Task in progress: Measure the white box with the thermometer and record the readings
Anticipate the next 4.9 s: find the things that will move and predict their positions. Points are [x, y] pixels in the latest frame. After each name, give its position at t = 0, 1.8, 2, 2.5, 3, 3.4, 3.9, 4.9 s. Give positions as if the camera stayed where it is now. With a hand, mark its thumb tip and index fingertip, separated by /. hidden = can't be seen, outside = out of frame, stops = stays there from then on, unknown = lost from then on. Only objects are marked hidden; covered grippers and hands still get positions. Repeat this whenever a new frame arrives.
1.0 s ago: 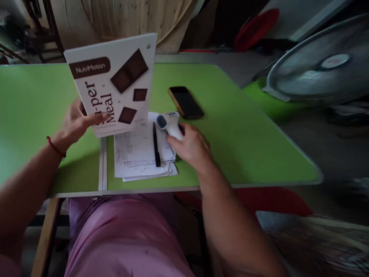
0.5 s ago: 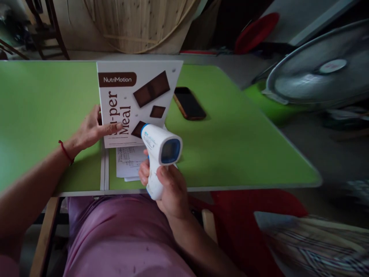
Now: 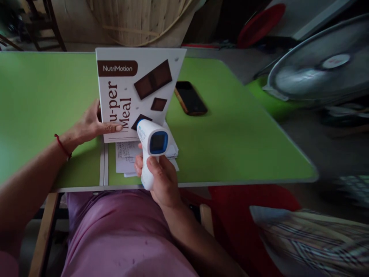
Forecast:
white NutriMotion box: [136, 94] hidden [129, 78] [121, 78] stops
white and blue infrared thermometer: [151, 149] [191, 113] [176, 119] [171, 117] [175, 125] stops
black pen: [159, 141] [159, 141] [159, 141] [159, 141] [174, 124] [175, 145] [172, 149] [172, 149]
right hand: [148, 155]/[141, 164] [179, 124]/[180, 121] [171, 128]/[175, 122] [159, 131]/[162, 122] [173, 120]/[171, 108] [153, 135]/[142, 136] [141, 150]/[144, 152] [141, 150]/[144, 152]

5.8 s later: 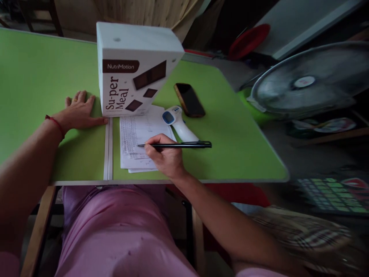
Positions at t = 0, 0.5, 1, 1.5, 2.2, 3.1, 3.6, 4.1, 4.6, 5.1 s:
white NutriMotion box: [135, 69] [135, 69] [135, 69] [135, 69] [135, 69] [135, 69] [133, 71] [139, 81] stops
white and blue infrared thermometer: [178, 122] [178, 122] [178, 122] [178, 122] [178, 122] [178, 122] [176, 116] [182, 86] [170, 96] [169, 98]
black pen: [175, 145] [176, 146] [178, 145] [177, 145] [175, 145] [162, 144] [140, 144] stops
left hand: [110, 121]/[96, 98] [111, 120]/[97, 97] [110, 121]/[97, 98] [110, 120]/[96, 97] [111, 120]/[96, 98] [110, 122]/[94, 89] [118, 110]/[108, 89] [121, 114]/[112, 101] [121, 119]/[115, 103] [121, 119]/[115, 103]
right hand: [145, 145]/[146, 148] [145, 146]/[146, 149] [147, 145]/[149, 147] [145, 146]/[147, 148] [144, 145]/[147, 148] [164, 129]/[150, 127] [165, 124]/[172, 122] [163, 99]/[150, 111] [155, 102]/[145, 113] [155, 103]/[146, 114]

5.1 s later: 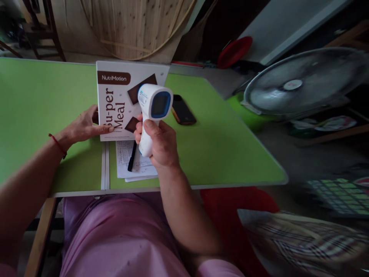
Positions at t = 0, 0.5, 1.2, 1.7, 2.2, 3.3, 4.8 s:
white NutriMotion box: [128, 101] [128, 101] [128, 100] [121, 91] hidden [124, 88] [124, 88]
white and blue infrared thermometer: [152, 115] [152, 115] [152, 117] [167, 128] [168, 135] stops
black pen: [133, 154] [133, 154] [133, 154] [133, 154] [133, 154] [168, 163] [165, 166]
left hand: [116, 132]/[111, 117] [116, 132]/[111, 116] [115, 130]/[110, 112] [111, 122]/[101, 100] unknown
right hand: [143, 118]/[138, 126] [142, 119]/[137, 126] [142, 122]/[141, 131] [162, 136]/[166, 131] [148, 139]/[137, 136] [145, 157]/[143, 158] [141, 158]/[141, 160]

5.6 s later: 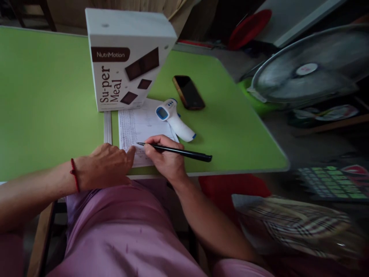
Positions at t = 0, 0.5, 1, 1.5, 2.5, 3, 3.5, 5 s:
white NutriMotion box: [127, 60] [127, 60] [127, 60] [127, 60] [127, 60] [127, 60] [125, 65] [133, 75]
white and blue infrared thermometer: [174, 119] [174, 119] [174, 119] [174, 119] [174, 119] [174, 119] [169, 115] [158, 87]
black pen: [175, 151] [173, 151] [177, 151] [177, 151] [175, 151] [158, 135] [159, 153] [159, 153]
left hand: [129, 179]/[129, 152] [128, 179]/[129, 152] [128, 179]/[129, 152] [129, 180]/[130, 150] [128, 179]/[129, 151] [139, 128]/[124, 129] [124, 103]/[111, 77] [121, 103]/[114, 90]
right hand: [145, 144]/[143, 146] [144, 144]/[143, 147] [147, 143]/[146, 146] [147, 144]/[146, 147] [146, 144]/[145, 145] [156, 125]/[143, 123] [161, 125]/[174, 112] [150, 95]/[140, 106]

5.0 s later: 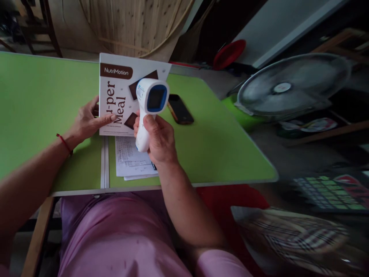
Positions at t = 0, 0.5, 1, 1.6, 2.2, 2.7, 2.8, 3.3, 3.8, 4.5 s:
white NutriMotion box: [130, 95] [130, 95] [126, 91] [121, 86] [124, 87] stops
white and blue infrared thermometer: [149, 109] [148, 110] [164, 109] [166, 132] [170, 139] stops
black pen: [154, 165] [154, 165] [154, 165] [154, 165] [157, 145] [172, 162] [169, 163] stops
right hand: [144, 114]/[136, 122] [143, 115]/[135, 123] [159, 117]/[145, 118] [161, 138]/[167, 133] [155, 144]/[146, 135] [150, 152]/[141, 152] [142, 159]/[140, 157] [138, 160]/[137, 160] stops

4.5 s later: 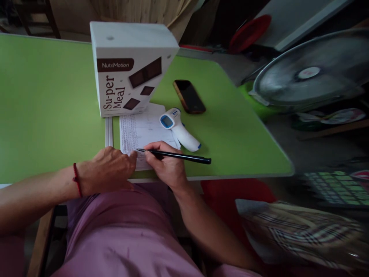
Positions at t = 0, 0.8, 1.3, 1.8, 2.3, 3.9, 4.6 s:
white NutriMotion box: [130, 69] [130, 69] [130, 69] [130, 69] [130, 69] [128, 74] [125, 89]
white and blue infrared thermometer: [179, 129] [179, 129] [179, 129] [179, 129] [179, 129] [172, 123] [156, 101]
black pen: [175, 155] [175, 155] [177, 155] [176, 155] [177, 155] [150, 142] [150, 142]
left hand: [128, 183]/[129, 156] [128, 183]/[128, 159] [129, 182]/[128, 159] [128, 182]/[128, 160] [128, 182]/[129, 158] [117, 103]/[106, 80] [112, 102]/[109, 94]
right hand: [146, 151]/[143, 152] [146, 150]/[144, 151] [148, 150]/[146, 151] [148, 150]/[146, 151] [148, 150]/[146, 150] [166, 133]/[173, 129] [146, 107]/[139, 114]

